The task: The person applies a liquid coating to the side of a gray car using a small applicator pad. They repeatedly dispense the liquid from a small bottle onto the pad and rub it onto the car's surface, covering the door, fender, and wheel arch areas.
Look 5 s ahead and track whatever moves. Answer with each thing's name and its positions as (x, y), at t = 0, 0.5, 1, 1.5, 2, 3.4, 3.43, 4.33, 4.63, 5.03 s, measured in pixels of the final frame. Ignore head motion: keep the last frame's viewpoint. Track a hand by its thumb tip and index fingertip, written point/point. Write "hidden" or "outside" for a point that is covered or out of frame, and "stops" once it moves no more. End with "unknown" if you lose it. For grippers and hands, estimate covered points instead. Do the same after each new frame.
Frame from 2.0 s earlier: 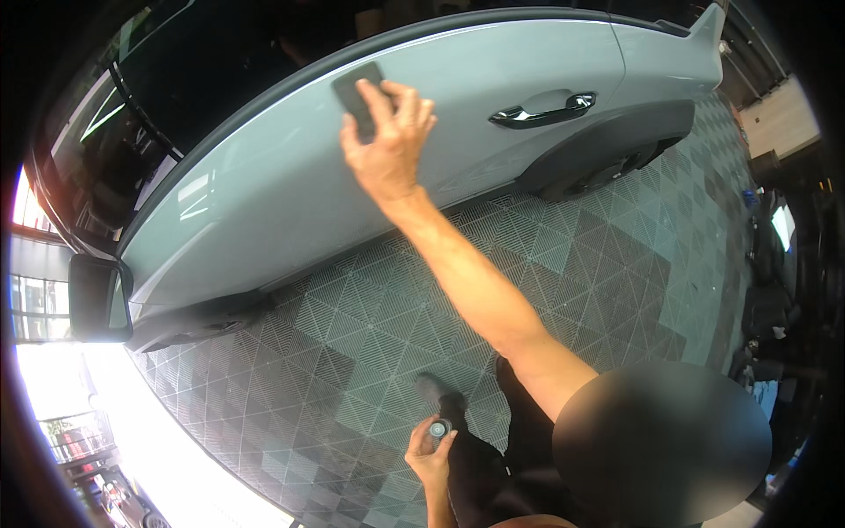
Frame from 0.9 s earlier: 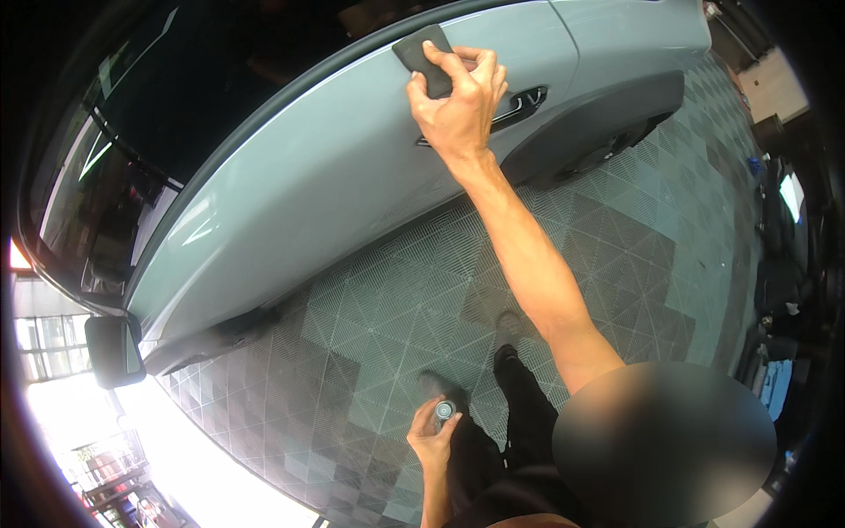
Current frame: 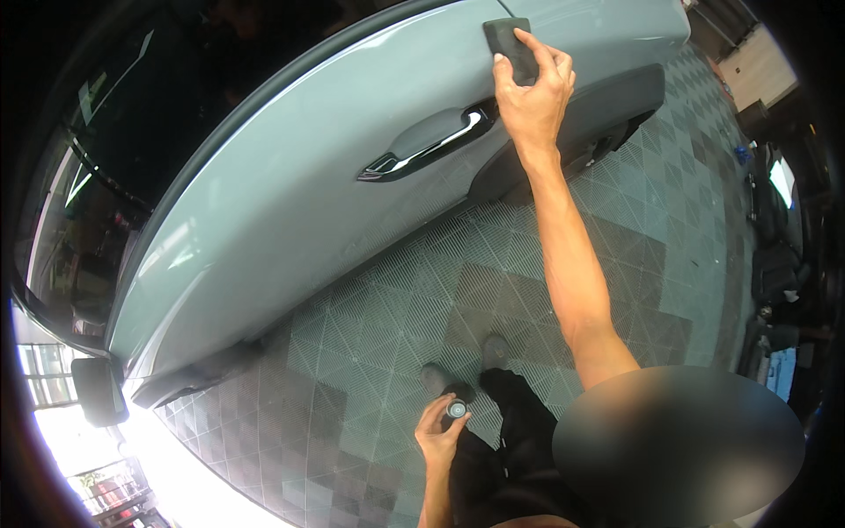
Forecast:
black and white applicator pad: (511, 49) (450, 56) (315, 89) (194, 179) (204, 218) (505, 6) (509, 8) (521, 68) (461, 82) (358, 119)
small coating bottle: (456, 409) (420, 337) (407, 304) (406, 297) (405, 292) (404, 293) (405, 293) (388, 310) (382, 319) (386, 327)
left hand: (468, 414)/(451, 398) (430, 342)/(417, 328) (416, 307)/(404, 298) (415, 299)/(404, 290) (415, 294)/(403, 285) (415, 296)/(405, 286) (415, 296)/(405, 286) (401, 310)/(385, 300) (396, 319)/(379, 311) (400, 327)/(382, 319)
right hand: (498, 61)/(515, 36) (433, 68)/(459, 40) (304, 106)/(323, 71) (193, 196)/(199, 170) (217, 227)/(206, 219) (492, 21)/(519, 8) (496, 22)/(522, 9) (503, 76)/(532, 57) (442, 93)/(474, 74) (366, 129)/(374, 110)

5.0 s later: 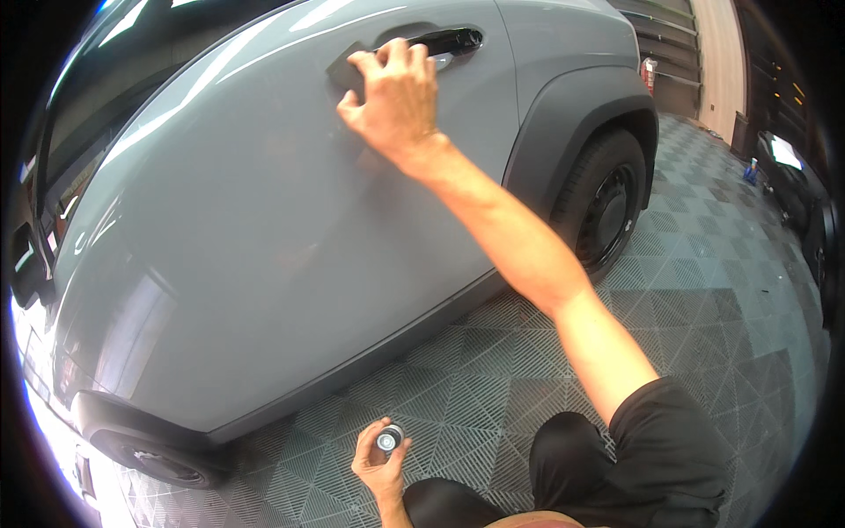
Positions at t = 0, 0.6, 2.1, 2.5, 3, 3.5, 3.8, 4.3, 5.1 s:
black and white applicator pad: (351, 73) hidden (424, 74) (494, 55) (399, 16) (387, 34) (422, 24) (471, 17) (471, 79)
small coating bottle: (388, 440) (401, 445) (393, 455) (391, 445) (411, 401) (426, 398) (430, 392) (413, 401) (388, 413)
left hand: (410, 442)/(382, 424) (423, 448)/(395, 430) (415, 459)/(386, 440) (416, 447)/(388, 430) (435, 404)/(401, 383) (450, 399)/(413, 383) (456, 393)/(418, 376) unknown
right hand: (359, 90)/(365, 61) (371, 59)/(390, 36) (415, 87)/(424, 62) (496, 77)/(482, 41) (437, 20)/(401, 25) (427, 39)/(414, 40) (452, 31)/(438, 35) (488, 32)/(467, 10) (455, 92)/(473, 68)

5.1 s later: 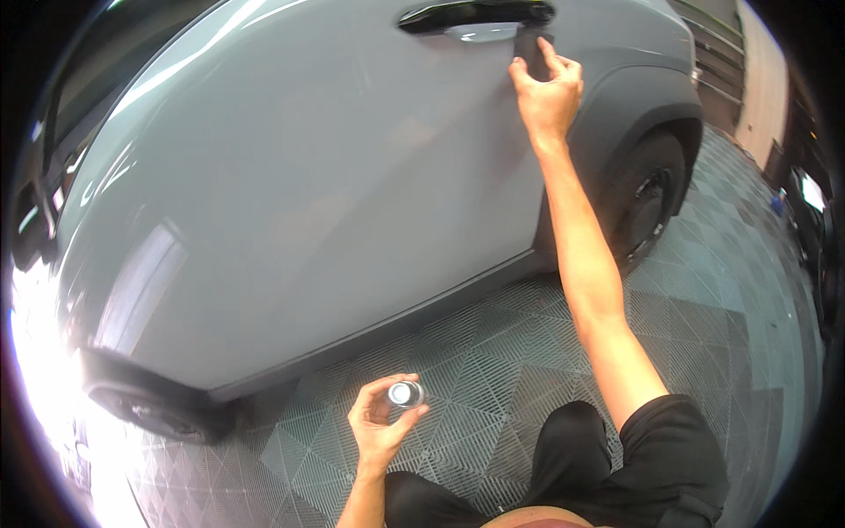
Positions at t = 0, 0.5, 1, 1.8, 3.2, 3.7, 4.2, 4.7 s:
black and white applicator pad: (533, 51) (461, 51) (315, 69) (263, 146) (562, 73) (509, 97) (357, 144) (257, 198)
small coating bottle: (405, 393) (401, 449) (408, 452) (388, 467) (413, 442) (411, 443) (400, 456) (382, 431)
left hand: (426, 411)/(398, 379) (422, 460)/(389, 437) (422, 464)/(398, 441) (414, 476)/(379, 455) (438, 450)/(405, 427) (436, 452)/(403, 429) (427, 468)/(391, 446) (409, 444)/(363, 417)
right hand: (515, 62)/(536, 41) (435, 62)/(473, 43) (294, 90)/(322, 51) (268, 169)/(264, 139) (551, 82)/(567, 68) (495, 107)/(514, 89) (341, 164)/(358, 136) (258, 219)/(259, 193)

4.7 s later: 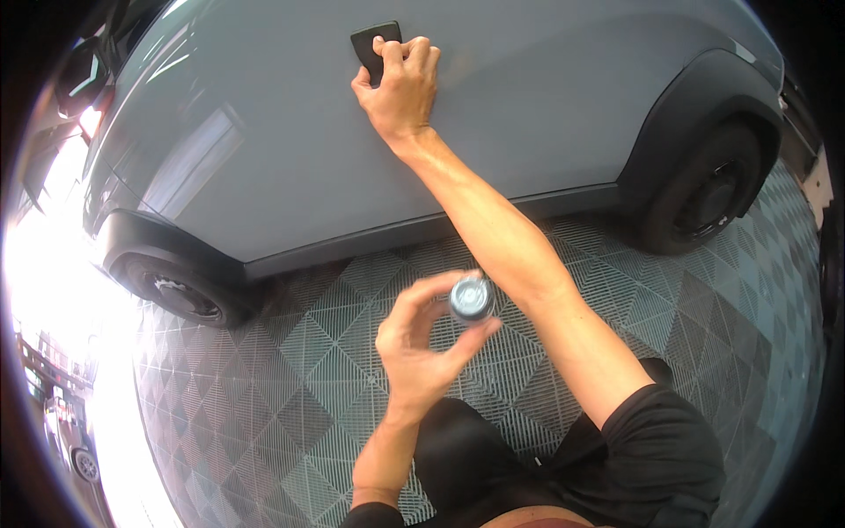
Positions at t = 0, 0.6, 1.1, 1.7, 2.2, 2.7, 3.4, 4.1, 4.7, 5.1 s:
black and white applicator pad: (378, 50) (480, 56) (571, 46) (672, 62) (642, 114) (541, 256) (520, 265) (505, 266) (519, 277) (649, 129)
small coating bottle: (471, 300) (600, 213) (601, 245) (597, 262) (565, 229) (518, 229) (522, 250) (450, 240) (456, 238) (477, 264)
left hand: (495, 324)/(457, 277) (601, 255)/(578, 202) (608, 278)/(600, 224) (602, 292)/(597, 242) (572, 253)/(562, 212) (499, 230)/(519, 209) (498, 244)/(519, 225) (457, 262)/(439, 237) (466, 261)/(448, 237) (491, 285)/(476, 254)
right hand: (371, 71)/(383, 45) (470, 66)/(476, 45) (560, 57)/(574, 42) (660, 63)/(673, 59) (657, 121)/(647, 111) (565, 250)/(536, 254) (542, 254)/(509, 259) (528, 259)/(495, 263) (532, 273)/(510, 278) (660, 141)/(651, 122)

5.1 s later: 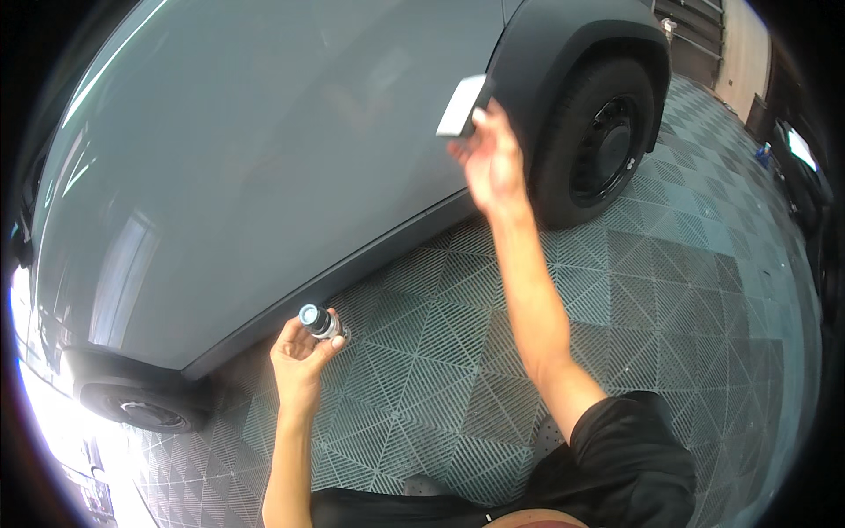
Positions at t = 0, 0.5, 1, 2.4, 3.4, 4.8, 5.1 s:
black and white applicator pad: (466, 107) (487, 36) (411, 66) (287, 153) (519, 45) (459, 99) (426, 120)
small coating bottle: (322, 323) (325, 319) (289, 374) (311, 387) (349, 362) (354, 363) (339, 374)
left hand: (341, 339)/(322, 313) (346, 338)/(326, 310) (312, 390)/(284, 360) (335, 399)/(304, 372) (373, 375)/(347, 350) (374, 377)/(350, 352) (360, 388)/(335, 363)
right hand: (479, 114)/(472, 97) (477, 44)/(500, 22) (399, 79)/(420, 48) (286, 173)/(285, 146) (505, 44)/(521, 29) (455, 117)/(467, 90) (415, 136)/(435, 107)

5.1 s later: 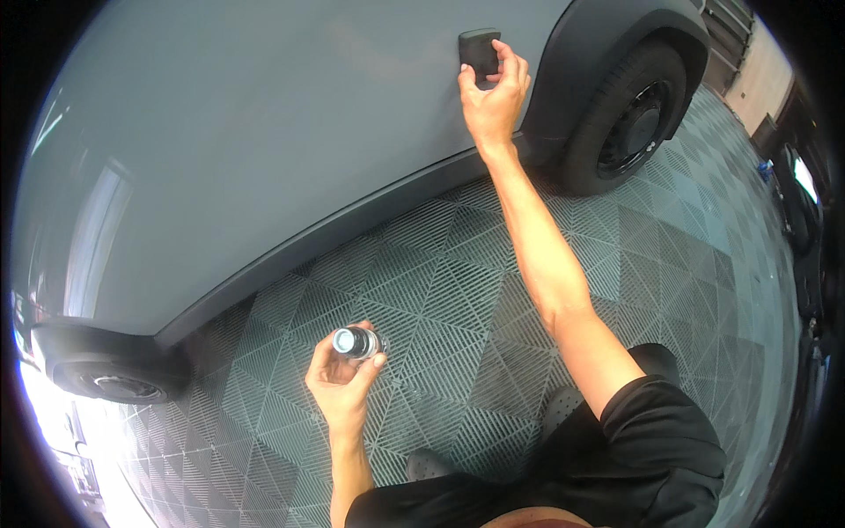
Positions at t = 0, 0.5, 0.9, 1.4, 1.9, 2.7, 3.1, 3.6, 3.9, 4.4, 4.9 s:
black and white applicator pad: (481, 57) (320, 107) (235, 166) (429, 85) (531, 74) (279, 173) (278, 183) (481, 100) (525, 100) (482, 123) (325, 183)
small coating bottle: (357, 343) (322, 378) (321, 379) (346, 365) (359, 359) (338, 378) (356, 366) (376, 356) (379, 355) (362, 368) (333, 392)
left hand: (383, 360)/(352, 329) (351, 391)/(312, 363) (350, 392)/(311, 364) (375, 378)/(340, 348) (387, 375)/(354, 343) (365, 394)/(328, 362) (383, 382)/(347, 349) (402, 367)/(373, 339) (403, 368)/(376, 341) (386, 383)/(357, 352) (360, 405)/(325, 376)
right hand: (465, 71)/(492, 45) (304, 130)/(331, 90) (233, 187)/(242, 153) (416, 104)/(439, 80) (516, 80)/(536, 69) (271, 193)/(283, 170) (280, 201)/(286, 176) (468, 115)/(488, 98) (510, 104)/(528, 91) (462, 131)/(485, 116) (313, 199)/(328, 177)

